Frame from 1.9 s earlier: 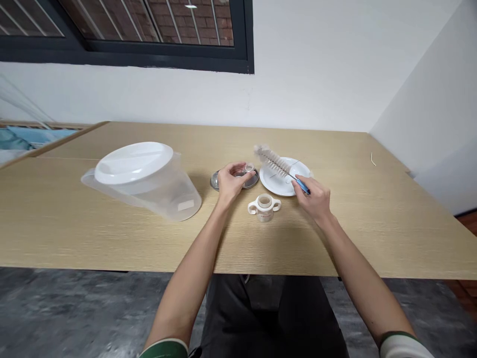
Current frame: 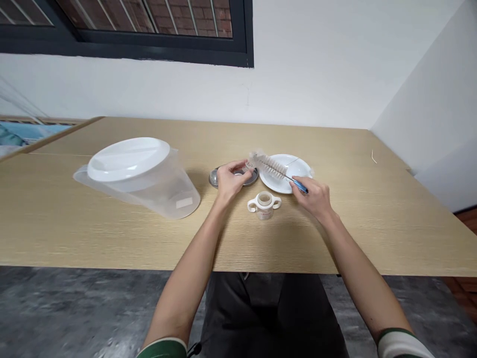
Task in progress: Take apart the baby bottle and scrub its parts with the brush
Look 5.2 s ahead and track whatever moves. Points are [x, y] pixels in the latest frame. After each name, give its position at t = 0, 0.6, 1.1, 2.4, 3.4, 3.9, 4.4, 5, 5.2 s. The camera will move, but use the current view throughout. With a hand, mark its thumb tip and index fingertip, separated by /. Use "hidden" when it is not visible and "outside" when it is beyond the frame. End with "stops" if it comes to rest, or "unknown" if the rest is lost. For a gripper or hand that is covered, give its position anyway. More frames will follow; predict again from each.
large bottle brush with blue handle: [279, 172] [281, 172] [276, 173] [276, 172] [282, 169] [279, 170] [278, 169] [279, 169] [286, 163]

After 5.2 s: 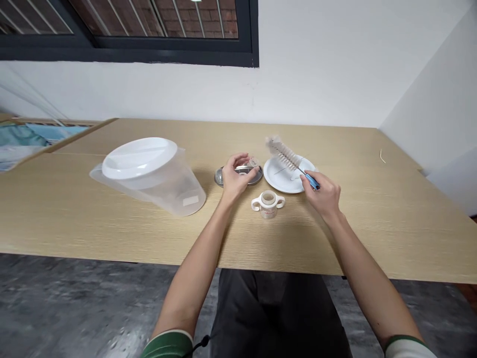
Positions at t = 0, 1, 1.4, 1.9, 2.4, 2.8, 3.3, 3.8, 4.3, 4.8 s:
large bottle brush with blue handle: [291, 162] [290, 161] [291, 161] [289, 162] [285, 164] [283, 165] [282, 168] [281, 169] [288, 161] [292, 158]
clear dome-shaped bottle cap: [253, 163] [253, 163] [254, 161] [251, 160] [243, 163] [246, 164] [245, 165] [248, 165] [233, 163] hidden
left hand: [258, 169]/[247, 155] [259, 167]/[254, 160] [260, 167]/[255, 155] [250, 161]/[251, 154] [237, 158]/[244, 160] [239, 159]/[248, 157] [240, 157]/[245, 162] [243, 158]/[247, 158] [236, 158]/[236, 158] [237, 173]/[233, 172]
right hand: [304, 176]/[303, 173] [303, 177]/[303, 174] [304, 176]/[302, 174] [303, 178]/[302, 174] [300, 180]/[299, 177] [299, 182]/[298, 178] [297, 183]/[296, 180] [297, 183]/[296, 179] [303, 178]/[301, 175] [306, 176]/[305, 173]

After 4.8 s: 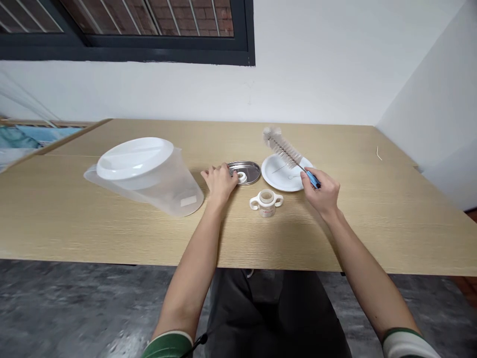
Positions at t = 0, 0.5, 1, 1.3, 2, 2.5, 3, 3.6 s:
large bottle brush with blue handle: [290, 157] [312, 149] [327, 158] [325, 165] [315, 178] [313, 184] stops
left hand: [235, 173]/[231, 172] [232, 170]/[229, 169] [240, 166]/[240, 174] [247, 168]/[245, 176] [249, 169]/[247, 177] [248, 168]/[245, 180] [251, 169]/[246, 180] [252, 169]/[249, 179]
right hand: [304, 175]/[303, 171] [319, 165]/[319, 165] [332, 169]/[328, 167] [327, 174]/[326, 173] [311, 191]/[313, 182] [325, 170]/[319, 177] [322, 167]/[317, 170] [309, 170]/[311, 166]

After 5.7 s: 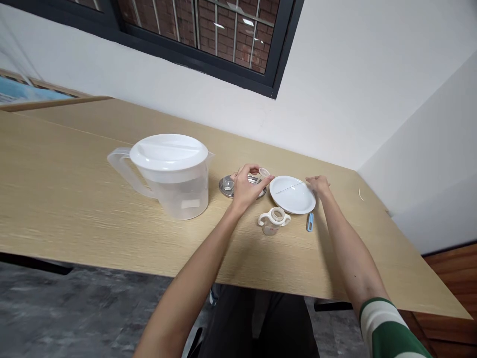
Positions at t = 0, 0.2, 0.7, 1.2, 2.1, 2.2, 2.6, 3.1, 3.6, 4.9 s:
clear silicone bottle nipple: [264, 174] [266, 175] [268, 176] [268, 177] [264, 174] [263, 173] [269, 179] [271, 183] [269, 182] [265, 178]
thin wire straw brush: [300, 185] [304, 175] [295, 163] [291, 164] [261, 183] [259, 184] [273, 179] [283, 174] [300, 167] [271, 174]
left hand: [271, 177]/[261, 171] [273, 180]/[263, 172] [272, 181]/[269, 173] [272, 182]/[269, 173] [271, 177]/[264, 169] [271, 176]/[264, 169] [274, 184]/[270, 175] [275, 187]/[272, 176] [271, 188]/[270, 176] [270, 181]/[267, 171]
right hand: [303, 176]/[309, 181] [311, 162]/[313, 171] [330, 138]/[327, 145] [313, 145]/[309, 150] [266, 163]/[265, 168] [264, 165]/[263, 170] [279, 153]/[274, 157] [296, 149]/[287, 152] [330, 144]/[318, 141] [282, 154]/[279, 160]

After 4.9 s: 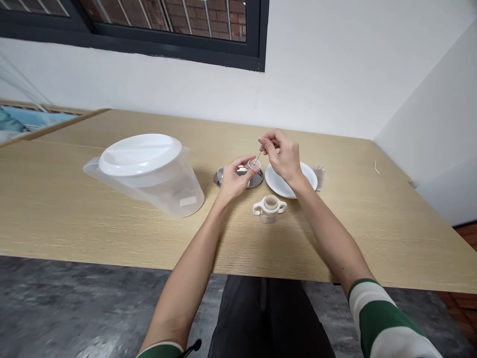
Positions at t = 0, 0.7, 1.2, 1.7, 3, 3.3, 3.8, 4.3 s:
thin wire straw brush: [255, 161] [255, 172] [256, 172] [262, 173] [266, 158] [269, 155] [267, 156] [258, 161]
left hand: [259, 168]/[255, 157] [261, 167]/[256, 159] [261, 168]/[257, 161] [265, 172]/[261, 166] [263, 173]/[261, 162] [262, 175]/[260, 164] [262, 175]/[261, 163] [260, 171]/[257, 160]
right hand: [260, 136]/[263, 143] [251, 149]/[250, 152] [251, 147]/[250, 152] [253, 140]/[253, 146] [277, 125]/[269, 128] [292, 119]/[280, 119] [284, 123]/[274, 124] [258, 137]/[257, 143]

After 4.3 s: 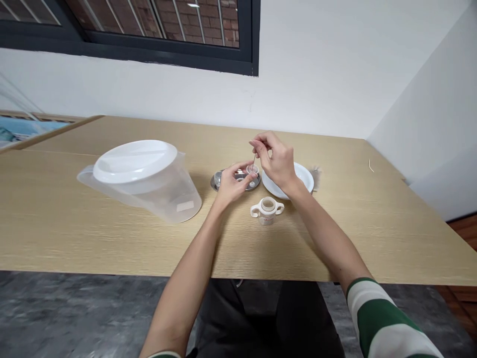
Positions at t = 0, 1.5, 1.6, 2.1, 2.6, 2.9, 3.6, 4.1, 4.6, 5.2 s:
thin wire straw brush: [253, 164] [252, 171] [252, 171] [253, 172] [261, 162] [260, 160] [267, 152] [255, 160] [247, 166] [254, 167]
right hand: [252, 140]/[252, 146] [249, 148]/[248, 153] [248, 150]/[247, 155] [247, 149]/[246, 155] [262, 134]/[259, 142] [268, 132]/[265, 140] [299, 118]/[291, 118] [268, 136]/[264, 140] [248, 154]/[246, 158] [253, 145]/[253, 151]

